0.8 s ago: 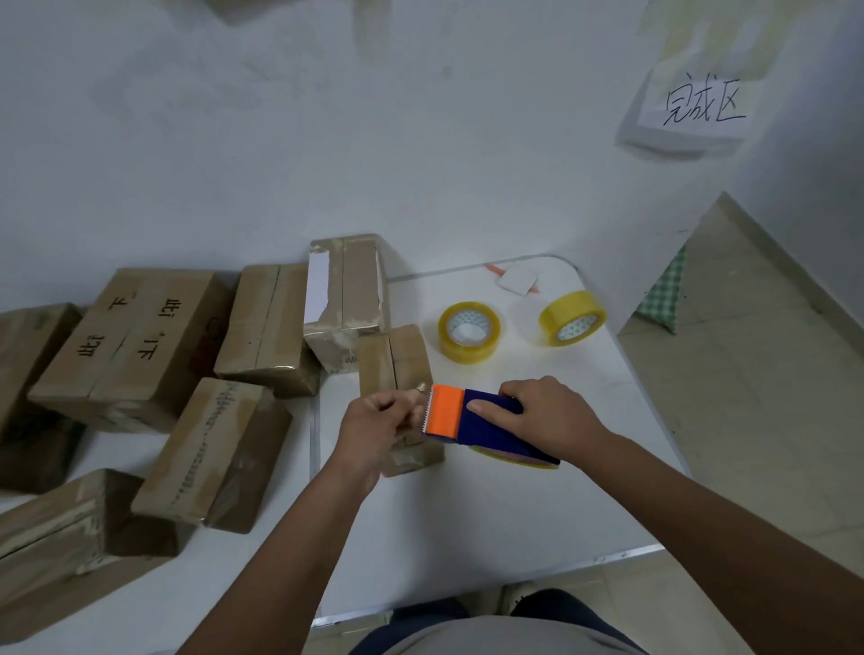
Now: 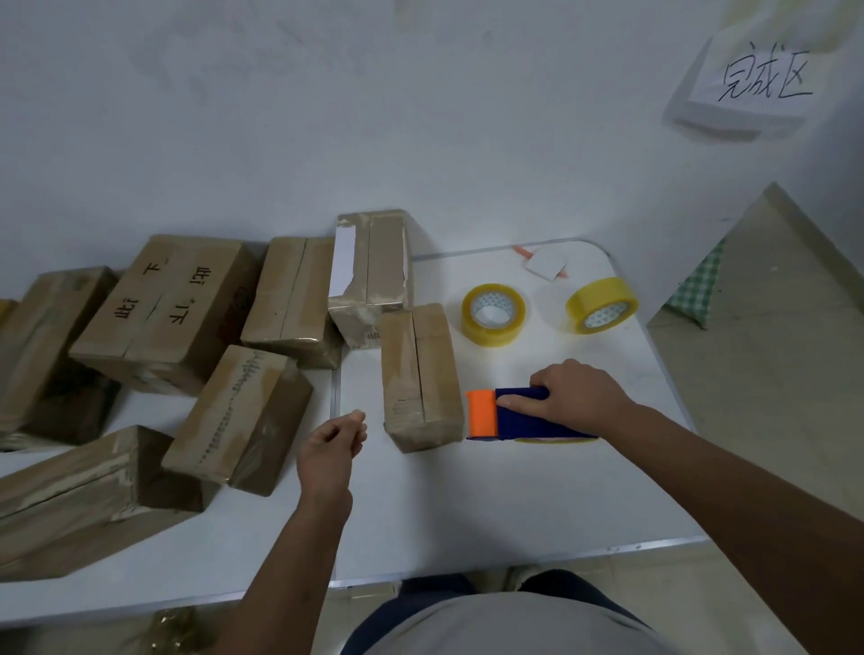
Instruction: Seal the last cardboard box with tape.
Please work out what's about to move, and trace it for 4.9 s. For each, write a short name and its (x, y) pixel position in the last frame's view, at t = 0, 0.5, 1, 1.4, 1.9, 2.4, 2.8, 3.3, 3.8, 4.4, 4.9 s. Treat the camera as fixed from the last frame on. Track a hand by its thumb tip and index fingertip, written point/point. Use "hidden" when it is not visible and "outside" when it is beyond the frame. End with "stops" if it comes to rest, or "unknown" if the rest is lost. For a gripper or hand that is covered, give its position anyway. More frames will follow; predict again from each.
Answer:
small brown cardboard box: (420, 375) (420, 375) (420, 375) (420, 375) (420, 375) (406, 371) (414, 367) (420, 363) (419, 358) (417, 359) (408, 374)
orange and blue tape dispenser: (532, 416) (540, 405) (526, 409) (514, 418) (507, 417) (504, 420) (516, 421) (553, 427) (527, 416) (543, 382) (529, 397)
left hand: (357, 414)/(360, 420) (354, 422)/(361, 433) (391, 413)/(359, 419) (381, 410)/(357, 415) (335, 415)/(347, 417) (391, 434)/(400, 409) (455, 401)/(465, 371) (451, 402)/(464, 382) (453, 396)/(457, 397) (450, 398)/(459, 399) (423, 374)/(440, 360)
right hand: (500, 395)/(540, 406) (506, 382)/(550, 394) (492, 386)/(537, 394) (480, 397)/(530, 407) (475, 398)/(525, 407) (473, 398)/(525, 410) (487, 398)/(539, 414) (528, 402)/(578, 420) (519, 397)/(545, 394) (542, 383)/(556, 384) (474, 408)/(473, 428)

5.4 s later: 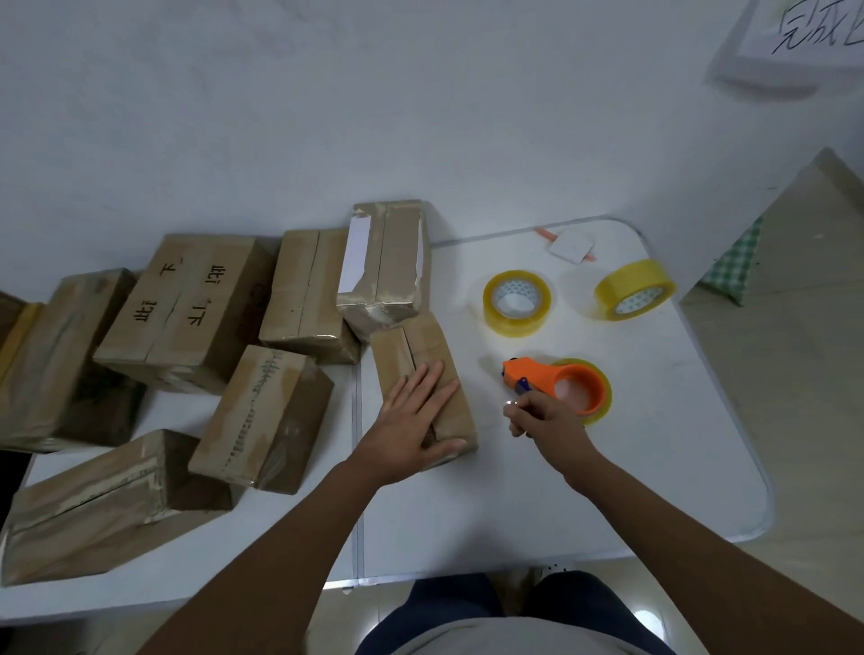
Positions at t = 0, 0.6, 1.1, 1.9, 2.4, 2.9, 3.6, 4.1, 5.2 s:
small brown cardboard box: (421, 388) (423, 384) (421, 383) (424, 384) (425, 394) (443, 397) (441, 396) (441, 396) (398, 375)
left hand: (463, 439)/(454, 377) (478, 439)/(455, 384) (468, 437)/(452, 384) (459, 433)/(460, 386) (349, 462)/(386, 468) (363, 464)/(373, 464) (394, 451)/(396, 442) (399, 468)/(399, 428) (378, 426)/(392, 372)
right hand: (507, 406)/(513, 422) (506, 400)/(504, 412) (466, 395)/(466, 405) (462, 405)/(467, 381) (398, 475)/(393, 410) (404, 471)/(410, 411) (405, 468)/(410, 411) (405, 468)/(412, 412) (463, 381)/(473, 357)

